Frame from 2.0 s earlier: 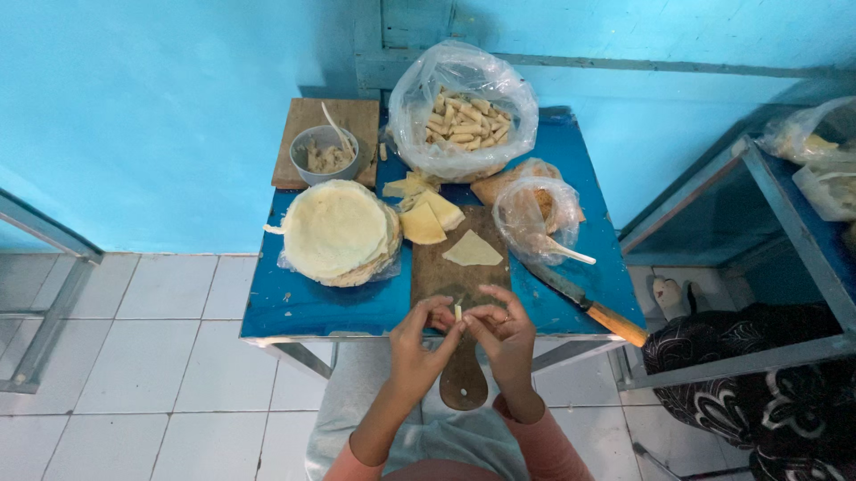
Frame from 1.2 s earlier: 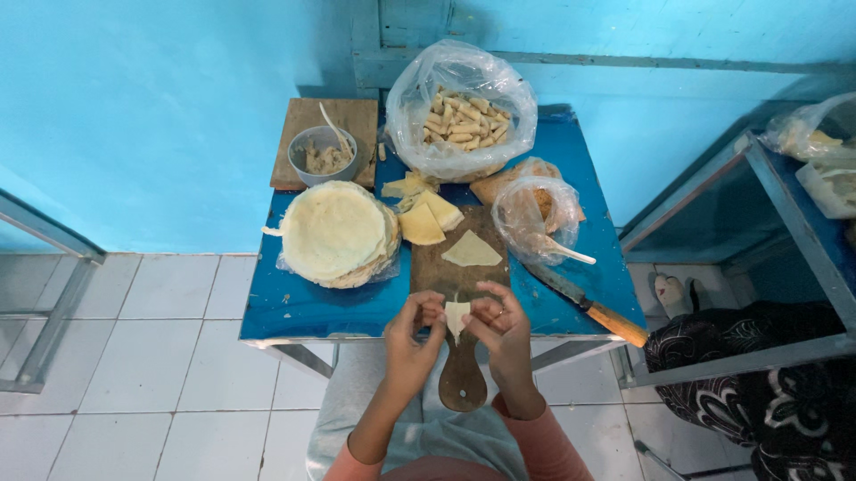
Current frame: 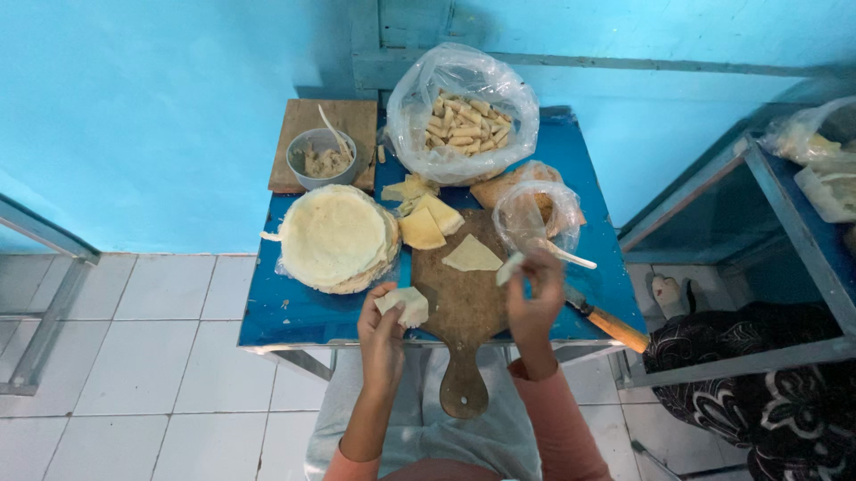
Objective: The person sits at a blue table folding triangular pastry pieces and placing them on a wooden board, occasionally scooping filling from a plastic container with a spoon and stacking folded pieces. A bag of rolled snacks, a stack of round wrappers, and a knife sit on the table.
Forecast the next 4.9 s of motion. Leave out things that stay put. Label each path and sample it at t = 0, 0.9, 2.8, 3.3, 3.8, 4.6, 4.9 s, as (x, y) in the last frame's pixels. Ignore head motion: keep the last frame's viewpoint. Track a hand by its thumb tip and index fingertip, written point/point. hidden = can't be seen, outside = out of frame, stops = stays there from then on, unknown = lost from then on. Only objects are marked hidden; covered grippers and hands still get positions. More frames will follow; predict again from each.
triangular pastry wrapper: (510, 269) (467, 266) stops
triangular pastry wrapper: (404, 306) (430, 297) (470, 273) stops
left hand: (399, 305)/(395, 286) (428, 299)/(425, 285) unknown
right hand: (515, 269)/(528, 255) (480, 277)/(488, 249) (514, 404)/(522, 399) (509, 382)/(517, 378) (514, 349)/(521, 344) (515, 391)/(514, 379) (498, 346)/(493, 320)

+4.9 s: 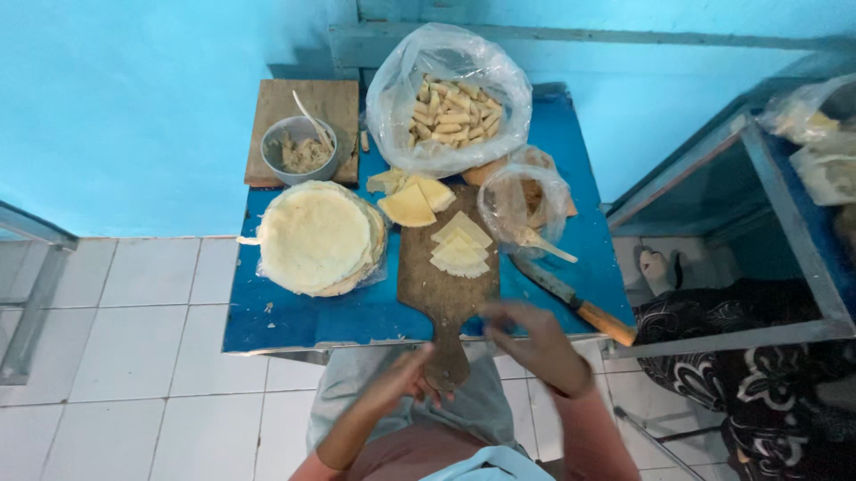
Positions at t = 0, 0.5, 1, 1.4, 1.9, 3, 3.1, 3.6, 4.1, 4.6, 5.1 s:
small stack of triangular wrappers: (407, 206) (407, 206) (407, 206) (407, 206) (416, 237) (463, 287) (461, 286) (452, 294) (404, 279) (410, 281) (414, 285)
triangular pastry wrapper: (459, 262) (450, 278) (471, 286) (460, 284) (459, 275) stops
triangular pastry wrapper: hidden hidden hidden hidden hidden hidden hidden (475, 297) (458, 288) (457, 290) (461, 299)
left hand: (430, 341)/(457, 370) (453, 387)/(455, 404) (458, 294)/(457, 288) (444, 293)/(442, 264) (402, 247)/(398, 213) (459, 296)/(452, 280) (466, 305)/(456, 285) (452, 297)/(451, 292) (395, 281)/(399, 275) (403, 287)/(405, 279) (407, 290)/(410, 284)
right hand: (488, 338)/(483, 312) (461, 291)/(460, 270) (481, 300)/(500, 257) (478, 290)/(496, 258) (484, 288)/(504, 257) (466, 304)/(492, 279) (474, 301)/(498, 275) (482, 303)/(500, 271) (476, 297)/(480, 282) (450, 313)/(457, 292) (486, 295)/(498, 264)

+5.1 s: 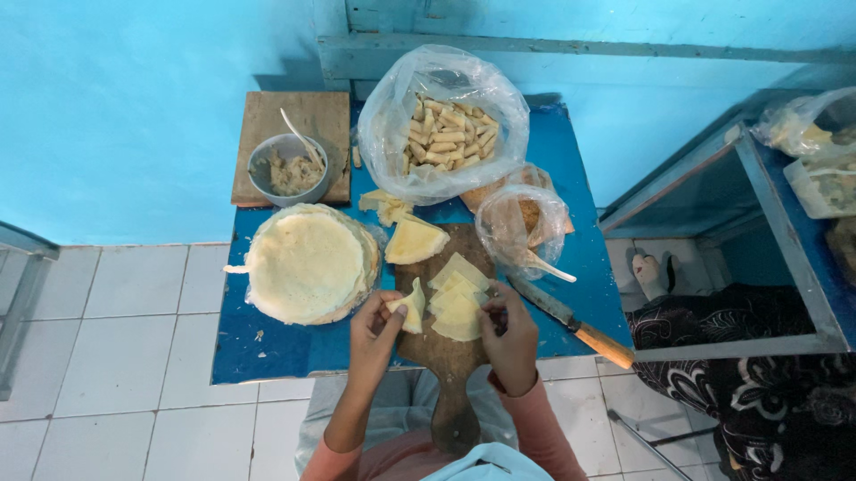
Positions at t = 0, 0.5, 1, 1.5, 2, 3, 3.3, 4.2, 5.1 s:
small stack of triangular wrappers: (409, 307) (404, 319) (397, 328) (386, 325) (375, 321) (404, 327) (403, 325) (430, 329) (437, 330)
left hand: (402, 309)/(405, 302) (396, 322)/(398, 315) (386, 325)/(388, 319) (419, 312)/(415, 290) (433, 314)/(424, 301) (396, 327)/(382, 303) (397, 322)/(378, 319) (438, 348)/(435, 322) (437, 345)/(435, 322)
right hand: (482, 312)/(494, 282) (462, 331)/(468, 301) (477, 310)/(486, 296) (482, 302)/(488, 277) (480, 300)/(481, 275) (460, 322)/(465, 300) (450, 334)/(460, 312) (449, 354)/(480, 317) (448, 351)/(472, 308)

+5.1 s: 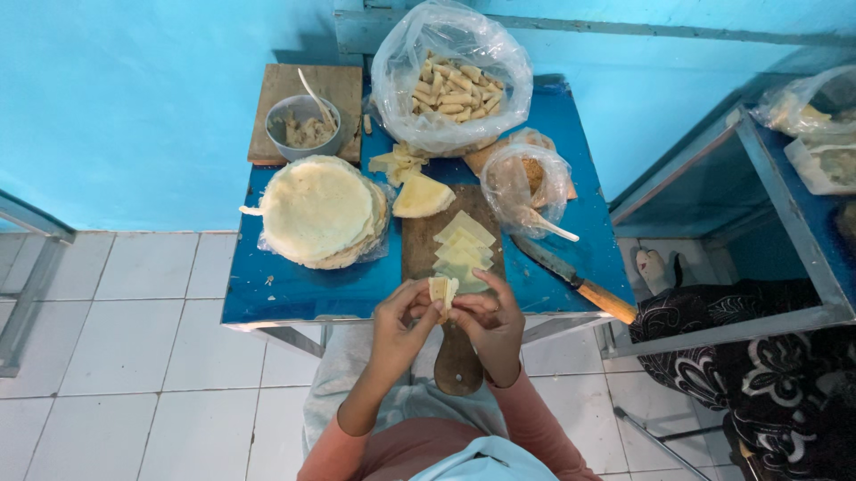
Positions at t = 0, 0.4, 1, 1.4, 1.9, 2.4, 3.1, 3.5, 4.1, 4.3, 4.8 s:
small stack of triangular wrappers: (441, 291) (432, 294) (391, 283) (406, 285) (446, 300) (412, 288) (427, 211) stops
triangular pastry wrapper: hidden hidden hidden hidden hidden (512, 280) (466, 294) stops
left hand: (442, 303)/(440, 281) (433, 300)/(431, 283) (391, 284)/(390, 269) (407, 290)/(408, 275) (446, 305)/(444, 285) (408, 286)/(407, 273) (419, 226)/(391, 197) (622, 432)/(629, 391) (487, 341)/(503, 323) (436, 296)/(433, 277) (441, 289)/(433, 284)
right hand: (452, 314)/(477, 272) (476, 300)/(493, 265) (467, 290)/(467, 272) (459, 309)/(468, 285) (462, 309)/(480, 282) (530, 280)/(547, 261) (514, 270)/(524, 255) (678, 32)/outside (488, 244)/(490, 216) (472, 268)/(465, 239) (475, 262)/(456, 242)

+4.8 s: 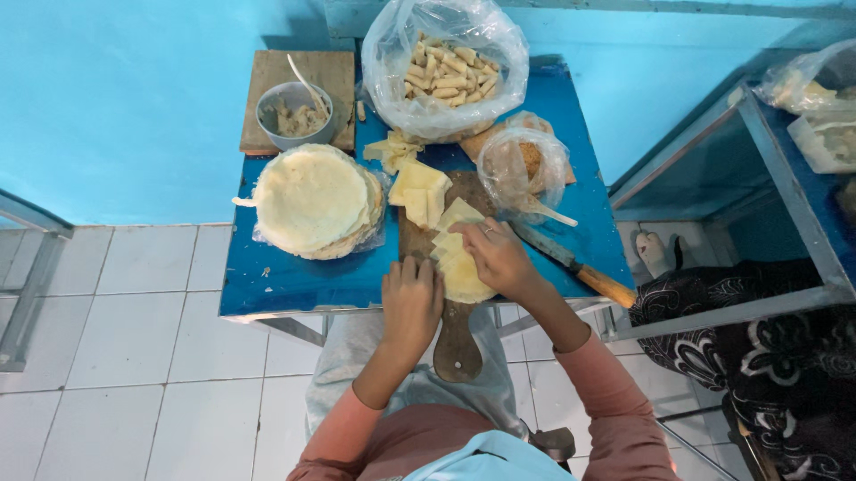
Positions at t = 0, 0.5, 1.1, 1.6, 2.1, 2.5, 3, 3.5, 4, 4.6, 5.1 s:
grey plastic bowl of filling: (294, 115) (294, 115) (294, 115) (294, 115) (295, 113) (303, 109) (361, 201) (450, 299) (425, 302) (413, 303) (412, 302)
white plastic spoon: (306, 84) (306, 84) (306, 84) (306, 84) (306, 83) (306, 81) (374, 139) (440, 250) (393, 281) (397, 322) (397, 323)
stack of round wrappers: (317, 200) (317, 200) (317, 199) (302, 183) (305, 208) stops
left hand: (440, 277)/(432, 273) (424, 273)/(414, 258) (355, 252)/(334, 201) (325, 213)/(314, 183) (314, 124)/(249, 56) (325, 139)/(280, 31) (367, 262)/(326, 136) (411, 331)/(385, 257) (389, 313)/(375, 264) (405, 334)/(345, 284) (403, 327)/(345, 287)
right hand: (473, 249)/(454, 229) (468, 246)/(456, 225) (418, 235)/(410, 210) (408, 219)/(401, 198) (452, 243)/(445, 221) (495, 242)/(492, 218) (516, 272)/(538, 202) (494, 273)/(508, 209) (474, 283)/(472, 231) (427, 371)/(427, 314) (425, 358)/(425, 298)

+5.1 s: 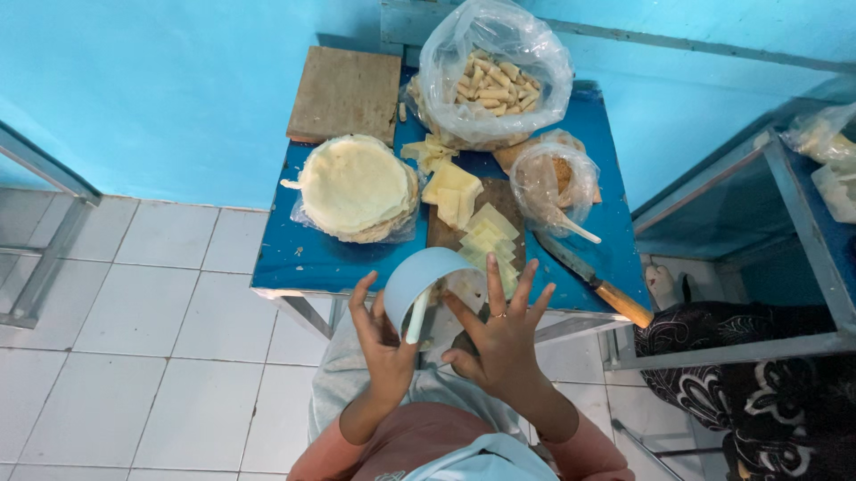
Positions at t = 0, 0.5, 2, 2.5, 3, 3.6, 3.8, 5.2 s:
grey plastic bowl of filling: (435, 297) (432, 295) (422, 284) (358, 152) (339, 168) stops
white plastic spoon: (417, 315) (420, 322) (405, 295) (347, 108) (319, 128) stops
left hand: (423, 320)/(370, 276) (420, 322)/(374, 285) (402, 301)/(361, 267) (328, 117)/(329, 131) (300, 131)/(283, 135) (479, 328)/(479, 299) stops
right hand: (442, 351)/(445, 295) (449, 352)/(447, 299) (481, 338)/(442, 325) (585, 303)/(526, 292) (534, 297)/(510, 279) (494, 298)/(486, 266) (497, 295)/(490, 264) (507, 264)/(484, 249)

